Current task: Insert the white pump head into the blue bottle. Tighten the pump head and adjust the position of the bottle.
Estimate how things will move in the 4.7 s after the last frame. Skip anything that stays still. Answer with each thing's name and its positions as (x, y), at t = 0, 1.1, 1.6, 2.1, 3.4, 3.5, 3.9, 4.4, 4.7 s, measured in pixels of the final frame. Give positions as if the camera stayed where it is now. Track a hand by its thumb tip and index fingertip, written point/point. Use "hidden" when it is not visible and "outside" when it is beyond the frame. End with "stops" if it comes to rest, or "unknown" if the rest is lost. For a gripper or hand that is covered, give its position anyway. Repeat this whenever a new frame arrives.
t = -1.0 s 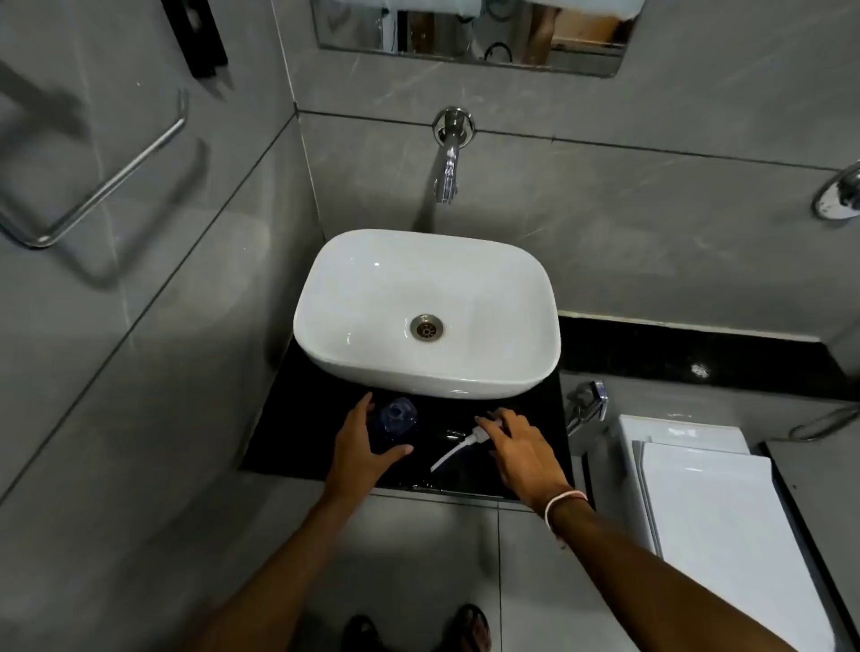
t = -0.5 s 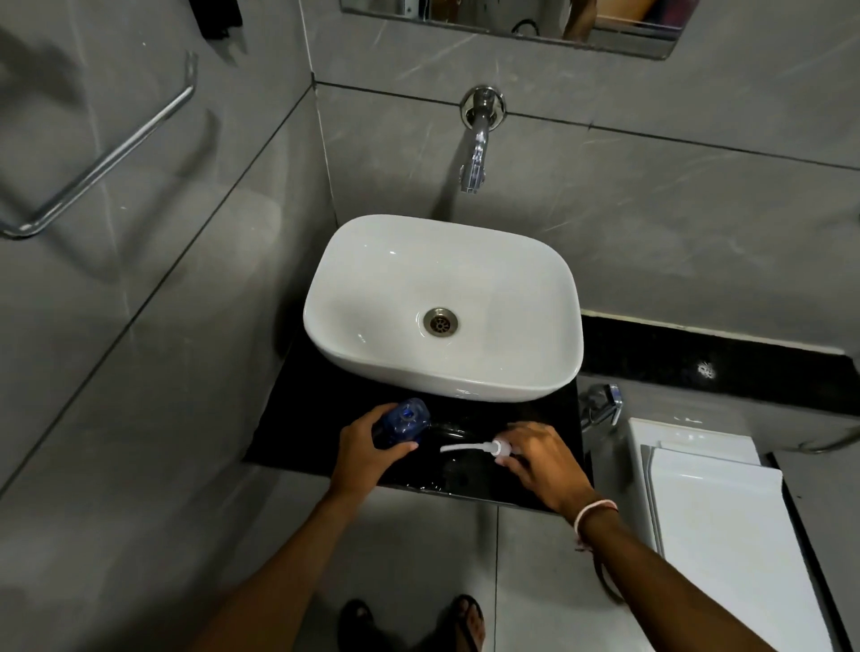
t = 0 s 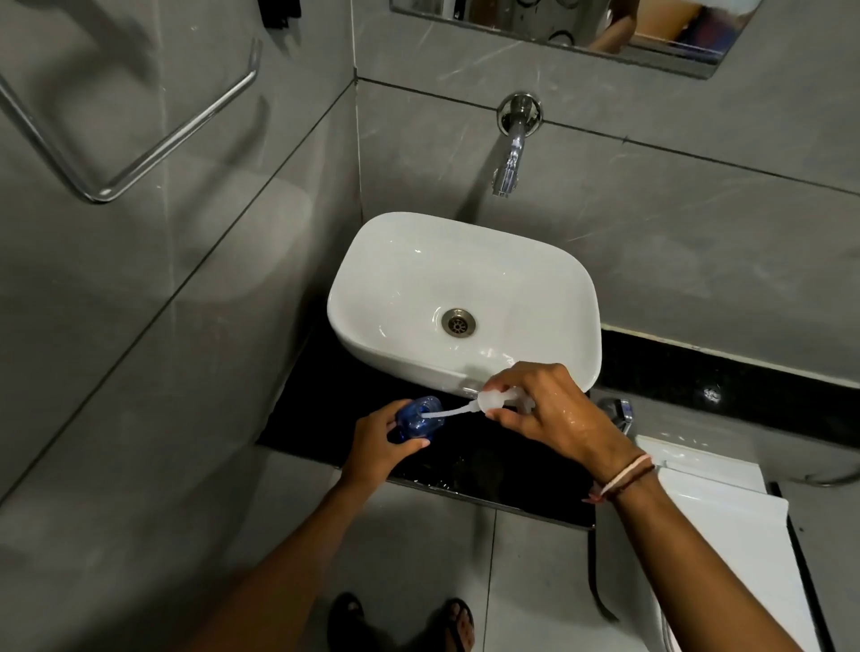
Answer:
white pump head: (486, 401) (427, 409) (426, 407) (423, 405) (429, 408) (433, 411) stops
left hand: (426, 447)/(415, 406) (424, 439)/(406, 399) (421, 439)/(402, 398) (423, 439)/(403, 406) (421, 442)/(405, 410) (422, 446)/(407, 411) (422, 451)/(409, 418) stops
right hand: (490, 412)/(486, 393) (414, 417)/(427, 390) (438, 418)/(413, 374) (417, 421)/(426, 404) (419, 422)/(420, 405) (417, 425)/(427, 409) (417, 431)/(419, 417) (425, 426)/(419, 411) (423, 427)/(430, 416)

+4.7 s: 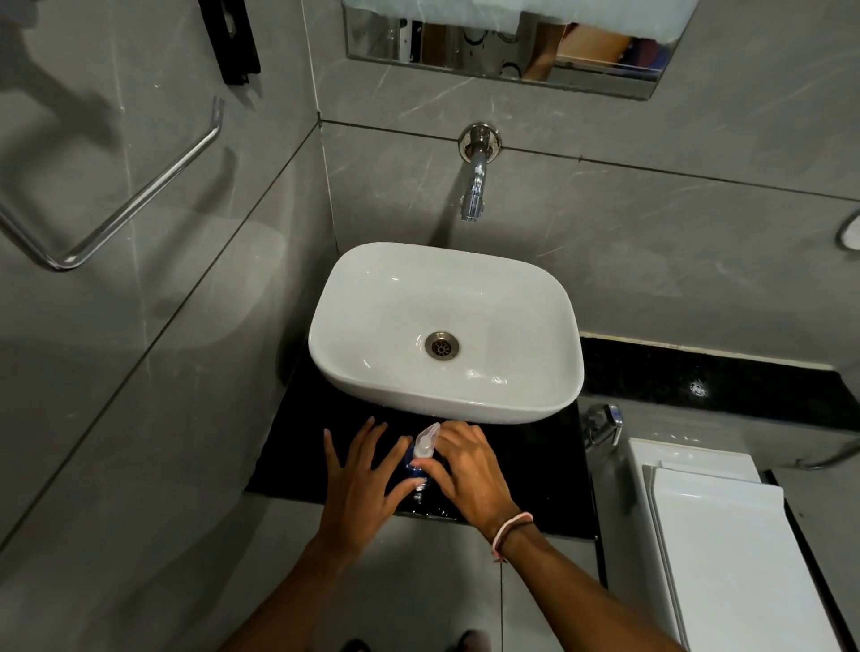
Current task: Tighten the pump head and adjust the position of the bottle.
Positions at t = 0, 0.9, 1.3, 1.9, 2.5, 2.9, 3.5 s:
blue bottle: (418, 460) (419, 461) (422, 464) (419, 463) (426, 464) (416, 460) (339, 427)
white pump head: (426, 442) (427, 445) (429, 446) (427, 445) (426, 450) (416, 446) (337, 413)
left hand: (419, 481)/(399, 454) (419, 478)/(399, 457) (420, 478)/(399, 455) (422, 487)/(400, 461) (418, 483)/(405, 439) (408, 477)/(394, 437) (331, 440)/(321, 414)
right hand: (416, 457)/(422, 445) (417, 460)/(415, 451) (432, 455)/(449, 399) (417, 447)/(426, 432) (444, 496)/(444, 441) (422, 485)/(429, 449) (345, 445)/(359, 414)

